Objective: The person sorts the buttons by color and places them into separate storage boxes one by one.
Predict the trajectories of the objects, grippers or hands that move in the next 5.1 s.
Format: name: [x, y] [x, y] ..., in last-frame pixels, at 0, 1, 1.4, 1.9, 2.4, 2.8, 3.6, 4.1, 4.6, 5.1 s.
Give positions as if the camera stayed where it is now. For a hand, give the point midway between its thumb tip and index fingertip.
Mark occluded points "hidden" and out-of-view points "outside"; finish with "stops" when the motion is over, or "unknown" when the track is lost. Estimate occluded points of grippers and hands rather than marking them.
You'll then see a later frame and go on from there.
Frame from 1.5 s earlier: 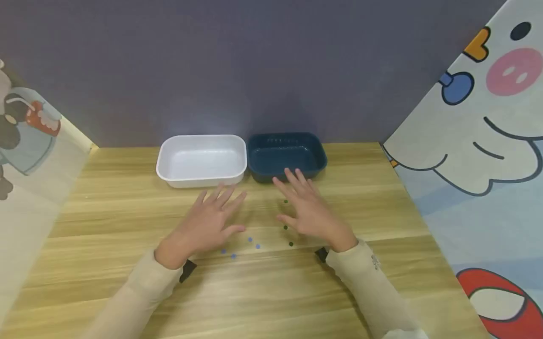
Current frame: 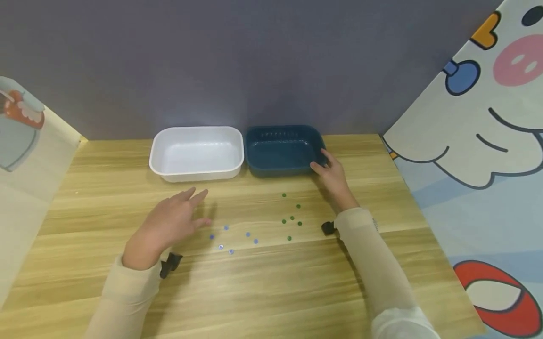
small blue button: [212, 237] [212, 237] [215, 230] [219, 222] [222, 213] [222, 204] [235, 194] [245, 183] [251, 179] [255, 172]
left hand: [209, 207] [212, 239] [212, 239] [216, 236] [224, 215] [223, 205] [237, 194] [247, 183] [253, 179] [257, 172]

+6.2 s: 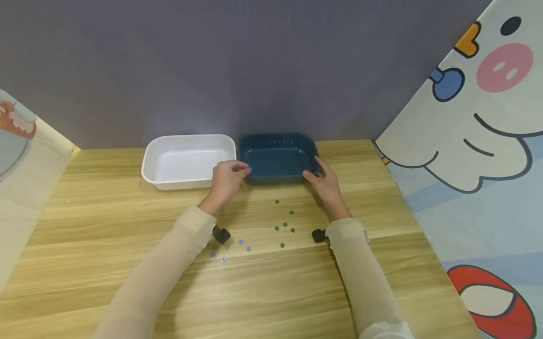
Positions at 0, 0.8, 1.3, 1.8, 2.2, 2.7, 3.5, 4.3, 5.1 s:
small blue button: [218, 235] [218, 235] [218, 235] [218, 235] [218, 235] [218, 235] [220, 237] [230, 226] [235, 209]
left hand: [251, 169] [246, 174] [239, 201] [226, 227] [220, 235] [220, 238] [219, 240] [229, 229] [238, 209]

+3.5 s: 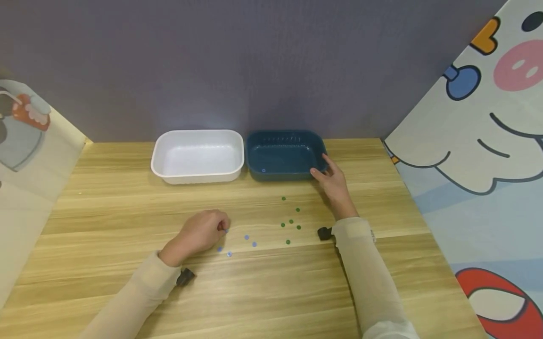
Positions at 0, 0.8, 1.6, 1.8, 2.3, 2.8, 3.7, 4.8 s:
small blue button: [226, 232] [236, 221] [241, 204] [243, 203] [245, 194] [251, 184] [256, 166] hidden
left hand: [225, 234] [235, 224] [244, 205] [245, 203] [247, 193] [254, 183] [258, 164] [257, 168]

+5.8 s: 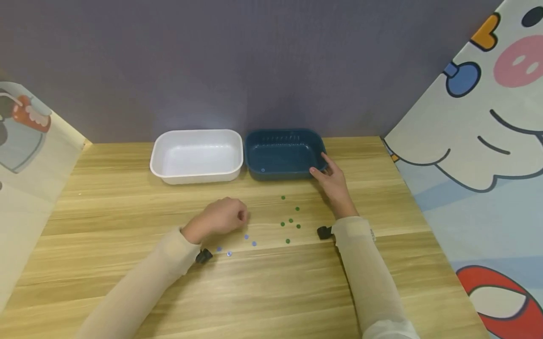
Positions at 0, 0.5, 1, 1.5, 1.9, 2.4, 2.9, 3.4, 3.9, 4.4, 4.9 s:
small blue button: [246, 236] [246, 236] hidden hidden hidden hidden hidden hidden [255, 220] [254, 207] [255, 195]
left hand: [245, 227] [244, 240] [249, 240] [250, 242] [250, 242] [250, 240] [251, 239] [255, 233] [256, 220] [256, 208] [256, 194]

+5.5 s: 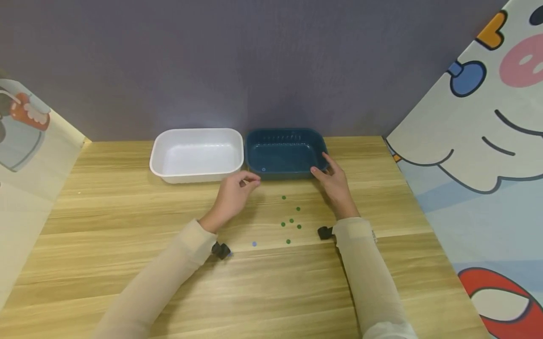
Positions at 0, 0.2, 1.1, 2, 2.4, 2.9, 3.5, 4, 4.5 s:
small blue button: [260, 182] [259, 177] [261, 166] hidden hidden hidden hidden hidden hidden
left hand: [262, 182] [262, 177] [264, 165] [256, 164] [257, 184] [253, 225] [253, 244] [258, 246] [258, 245]

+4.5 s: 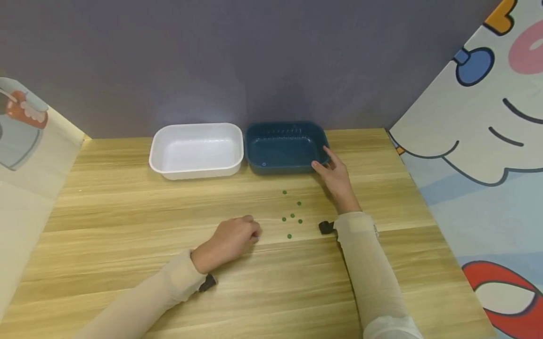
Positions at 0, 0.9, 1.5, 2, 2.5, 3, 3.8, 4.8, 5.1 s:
small blue button: hidden hidden hidden hidden hidden hidden hidden [267, 194] [283, 206]
left hand: [259, 241] [255, 238] [254, 233] [257, 229] [260, 222] [261, 207] [264, 177] [261, 162] [265, 168]

